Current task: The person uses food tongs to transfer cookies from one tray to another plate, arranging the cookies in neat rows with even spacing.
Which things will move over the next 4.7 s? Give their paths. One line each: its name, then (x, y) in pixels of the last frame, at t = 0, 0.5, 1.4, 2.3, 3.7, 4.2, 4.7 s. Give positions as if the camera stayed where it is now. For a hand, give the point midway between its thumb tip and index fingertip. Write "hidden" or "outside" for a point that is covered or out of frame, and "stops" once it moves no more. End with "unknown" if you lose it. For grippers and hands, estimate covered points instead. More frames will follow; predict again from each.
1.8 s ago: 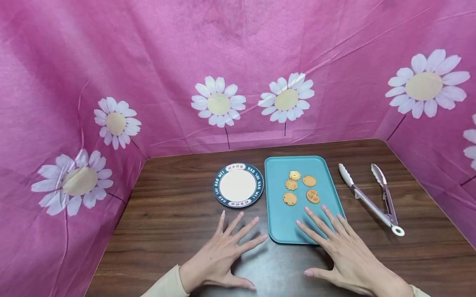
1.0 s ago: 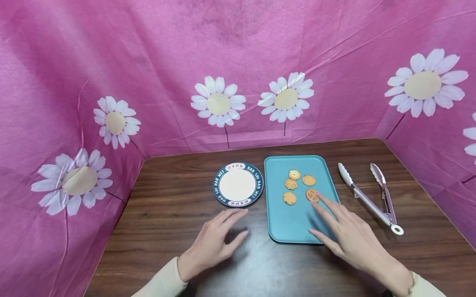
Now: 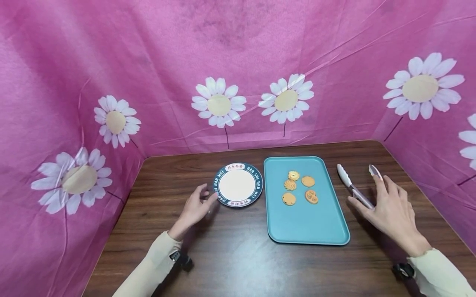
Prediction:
metal tongs with white tips: (367, 193) (368, 193) (366, 191) (369, 193) (343, 207) (340, 210) (337, 210)
right hand: (370, 189) (380, 187) (373, 195) (377, 197) (352, 208) (347, 213) (344, 212)

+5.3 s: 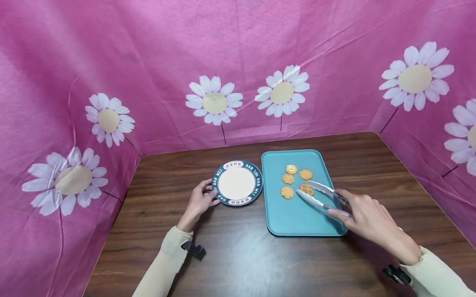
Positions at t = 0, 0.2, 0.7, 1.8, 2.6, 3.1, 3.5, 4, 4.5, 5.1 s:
metal tongs with white tips: (332, 203) (332, 203) (334, 203) (336, 202) (329, 195) (316, 190) (302, 187) (282, 184) (264, 185) (252, 184)
pretzel-shaped cookie: (306, 190) (307, 190) (308, 189) (309, 188) (300, 182) (287, 178) (276, 176) (258, 176) (244, 177) (234, 178)
right hand: (338, 204) (339, 203) (340, 205) (343, 203) (333, 194) (320, 190) (307, 186) (286, 186) (270, 187) (258, 185)

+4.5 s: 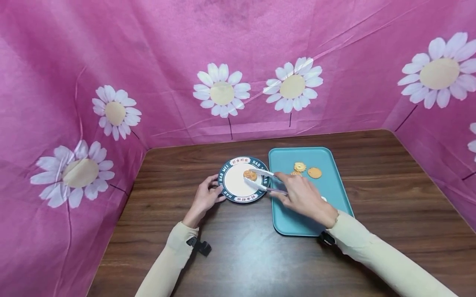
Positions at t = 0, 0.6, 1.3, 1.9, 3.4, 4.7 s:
metal tongs with white tips: (271, 183) (259, 183) (254, 180) (255, 181) (293, 184) (312, 199)
pretzel-shaped cookie: (251, 175) (240, 175) (237, 172) stops
right hand: (277, 185) (265, 184) (260, 182) (263, 186) (298, 187) (318, 201)

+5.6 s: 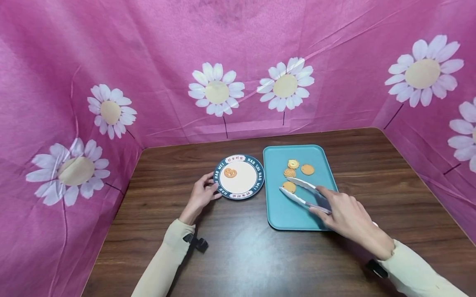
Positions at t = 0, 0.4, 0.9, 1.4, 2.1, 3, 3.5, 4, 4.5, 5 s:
metal tongs with white tips: (313, 198) (317, 199) (318, 200) (318, 200) (313, 195) (291, 182) (281, 178) (273, 178) (268, 178) (263, 178)
round scalloped cookie: (289, 187) (290, 187) (291, 186) (291, 186) (286, 182) (265, 173) (257, 171) (251, 172) (247, 173) (243, 173)
right hand: (319, 200) (323, 202) (325, 203) (325, 202) (320, 197) (296, 185) (287, 181) (280, 180) (274, 180) (270, 180)

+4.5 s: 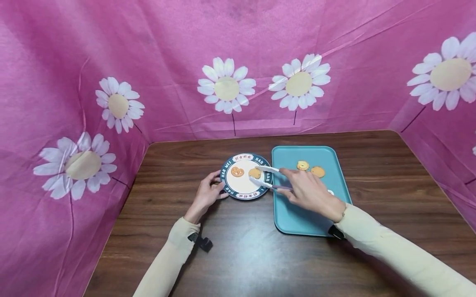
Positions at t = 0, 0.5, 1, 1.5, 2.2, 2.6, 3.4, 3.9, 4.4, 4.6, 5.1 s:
metal tongs with white tips: (277, 180) (272, 180) (271, 179) (270, 179) (270, 178) (270, 178) (272, 178) (278, 177) (302, 175) (307, 177) (318, 182)
right hand: (284, 182) (279, 182) (278, 182) (277, 181) (276, 180) (278, 180) (280, 182) (285, 180) (309, 178) (315, 179) (326, 185)

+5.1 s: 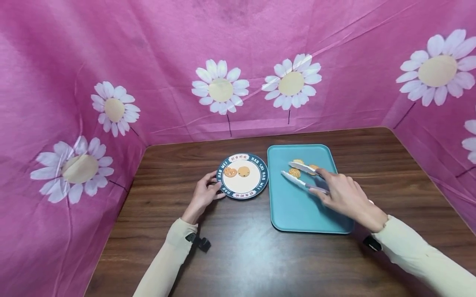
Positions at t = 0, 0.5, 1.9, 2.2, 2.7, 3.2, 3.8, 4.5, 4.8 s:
metal tongs with white tips: (312, 180) (316, 182) (320, 187) (317, 187) (308, 184) (299, 179) (288, 176) (281, 174) (279, 174)
round ridged cookie: (295, 173) (295, 173) (293, 174) (290, 174) (282, 173) (274, 169) (265, 169) (260, 169) (258, 170)
right hand: (319, 182) (324, 185) (326, 189) (323, 188) (314, 185) (305, 181) (294, 179) (287, 178) (286, 178)

